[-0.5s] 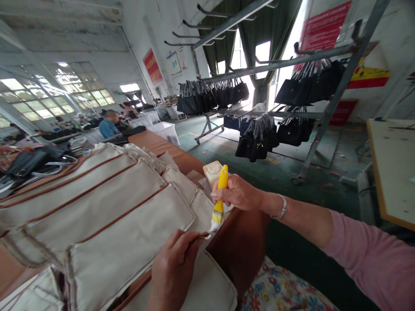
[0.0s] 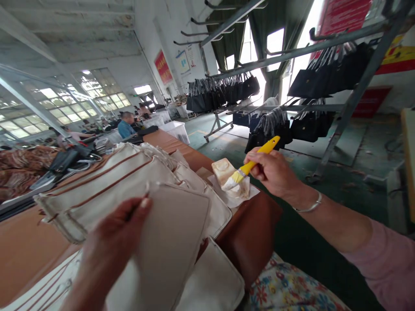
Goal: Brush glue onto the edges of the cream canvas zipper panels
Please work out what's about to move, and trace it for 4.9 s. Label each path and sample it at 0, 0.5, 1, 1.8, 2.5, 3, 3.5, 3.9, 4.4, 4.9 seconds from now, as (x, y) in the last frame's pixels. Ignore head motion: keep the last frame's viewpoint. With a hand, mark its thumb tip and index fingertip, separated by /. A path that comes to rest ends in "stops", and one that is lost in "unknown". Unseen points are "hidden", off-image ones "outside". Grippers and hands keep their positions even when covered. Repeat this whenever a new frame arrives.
yellow-handled glue brush: (250, 165) (304, 142) (242, 191) (207, 188) (243, 186) (221, 184) (222, 182) (225, 180) (219, 206) (237, 203)
cream canvas zipper panel: (165, 251) (106, 250) (180, 266) (195, 259) (198, 262) (206, 258) (216, 256) (224, 259) (214, 290) outside
left hand: (148, 203)/(147, 204) (71, 161)/(120, 199) (163, 224)/(156, 225) (192, 227)/(184, 216) (196, 247)/(195, 244) (200, 218)/(202, 220) (210, 224)/(215, 221) (218, 231)/(221, 231) (206, 250)/(207, 257) outside
right hand: (249, 157)/(248, 165) (305, 134)/(307, 137) (241, 181)/(241, 186) (206, 177)/(209, 185) (243, 175)/(243, 182) (219, 175)/(222, 182) (219, 175)/(221, 183) (222, 173)/(225, 182) (213, 193)/(216, 201) (235, 195)/(235, 197)

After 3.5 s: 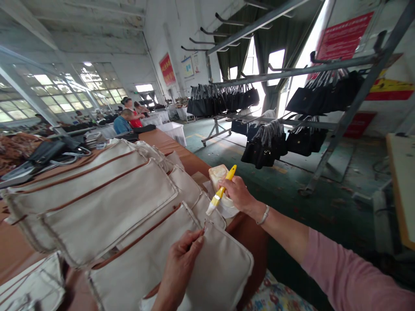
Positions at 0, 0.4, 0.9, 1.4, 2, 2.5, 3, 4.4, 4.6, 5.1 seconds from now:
yellow-handled glue brush: (221, 191) (224, 189) (218, 218) (236, 215) (237, 194) (236, 187) (242, 192) (215, 207) (227, 195) (283, 154)
cream canvas zipper panel: (207, 275) (217, 279) outside hidden outside stops
cream canvas zipper panel: (139, 263) (139, 263) (139, 263) (139, 263) (138, 271) (158, 254) (165, 241) (155, 276) (153, 279) (152, 293)
left hand: (204, 236)/(210, 233) (213, 246)/(216, 245) (200, 270)/(199, 277) outside (174, 217)/(169, 221) (180, 225)/(178, 220) (168, 219)/(168, 223) (194, 246)/(196, 243) (195, 243)/(196, 241) unknown
right hand: (218, 182)/(220, 192) (222, 181)/(224, 190) (212, 203)/(215, 213) (234, 206)/(234, 208) (236, 187)/(234, 192) (232, 189)/(230, 190) (239, 193)/(237, 195) (214, 197)/(217, 208) (220, 192)/(221, 203) (292, 143)/(291, 151)

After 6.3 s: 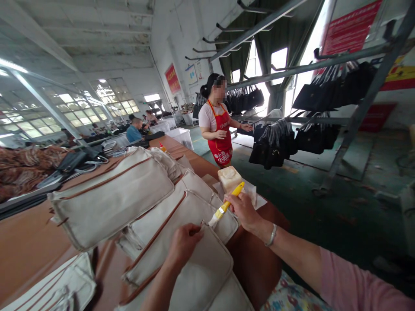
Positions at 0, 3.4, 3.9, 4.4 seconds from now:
right hand: (225, 196)/(225, 203) (200, 174)/(195, 175) (193, 167)/(191, 165) (232, 201)/(230, 208)

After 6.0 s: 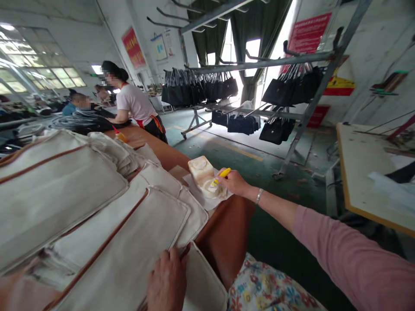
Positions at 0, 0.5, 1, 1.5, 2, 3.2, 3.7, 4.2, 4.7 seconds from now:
yellow-handled glue brush: (220, 177) (214, 184) (225, 181) (210, 216) (207, 210) (280, 155) (227, 198) (235, 192) (218, 203)
cream canvas zipper panel: (198, 283) (191, 292) (183, 302) outside outside hidden (149, 293) (150, 299) (157, 299)
right hand: (217, 178)/(217, 180) (215, 187)/(211, 189) (224, 178)/(225, 185) (203, 210)/(206, 216) (204, 203)/(208, 210) (282, 144)/(281, 149) (229, 189)/(229, 194) (237, 183)/(236, 189) (217, 195)/(220, 198)

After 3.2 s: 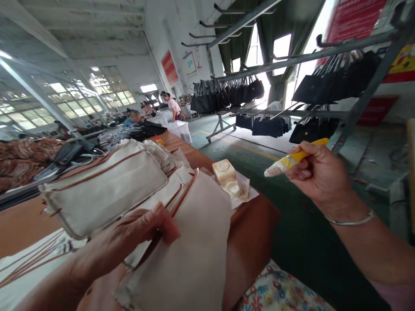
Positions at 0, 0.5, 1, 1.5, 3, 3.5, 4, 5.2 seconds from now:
yellow-handled glue brush: (296, 158) (247, 196) (254, 192) (239, 200) (222, 223) (233, 201) (242, 184) (235, 183)
cream canvas zipper panel: hidden (183, 261) (184, 263) (189, 267) (178, 288) outside (57, 261) (57, 261)
cream canvas zipper panel: (175, 194) (175, 194) (175, 194) (175, 194) (175, 194) (175, 194) (175, 194) (206, 235)
right hand: (298, 148)/(297, 153) (248, 188)/(249, 193) (257, 184)/(256, 189) (237, 193)/(240, 196) (216, 222)/(221, 227) unknown

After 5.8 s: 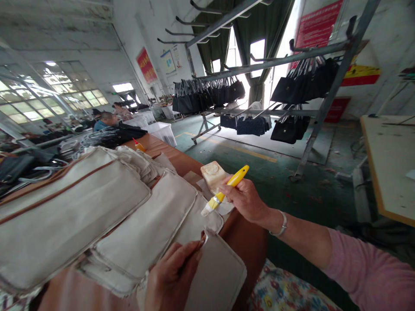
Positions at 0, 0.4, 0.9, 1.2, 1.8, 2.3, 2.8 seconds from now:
yellow-handled glue brush: (225, 191) (233, 214) (275, 178) (304, 172) (216, 204) (219, 206) (214, 210)
cream canvas zipper panel: (204, 276) (202, 295) (230, 305) (159, 299) (180, 298) (187, 298) (199, 302)
left hand: (200, 255)/(202, 244) (199, 279)/(204, 262) (197, 258)/(204, 262) (113, 219)/(152, 251) (180, 243)/(177, 246) (192, 248)/(191, 253) (201, 263)/(199, 265)
right hand: (221, 188)/(222, 192) (223, 205)/(228, 211) (278, 166)/(278, 173) (304, 160)/(309, 168) (214, 198)/(220, 202) (217, 199)/(223, 205) (208, 206)/(210, 212)

